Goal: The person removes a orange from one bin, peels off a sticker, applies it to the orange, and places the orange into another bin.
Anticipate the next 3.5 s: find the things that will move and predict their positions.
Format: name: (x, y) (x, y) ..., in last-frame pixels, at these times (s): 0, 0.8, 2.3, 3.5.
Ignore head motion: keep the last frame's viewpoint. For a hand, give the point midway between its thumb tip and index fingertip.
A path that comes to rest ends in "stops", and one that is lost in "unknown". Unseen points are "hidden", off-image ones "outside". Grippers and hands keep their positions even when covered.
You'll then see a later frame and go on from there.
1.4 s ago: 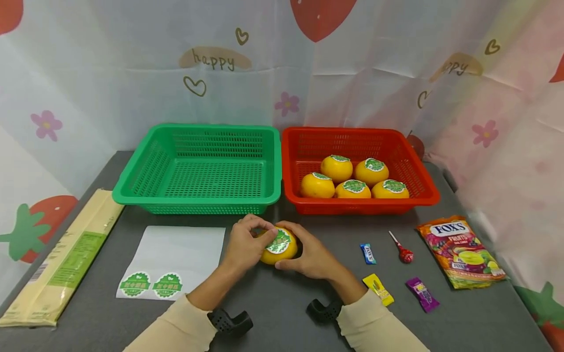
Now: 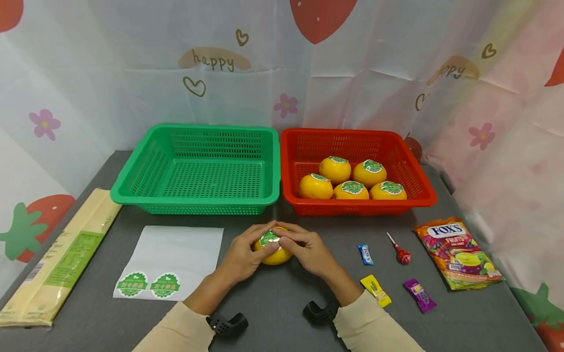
orange with green sticker: (274, 247) (275, 247) (291, 248) (308, 161)
left hand: (274, 229) (277, 231) (292, 239) (307, 157)
right hand: (275, 232) (280, 230) (404, 193) (405, 193)

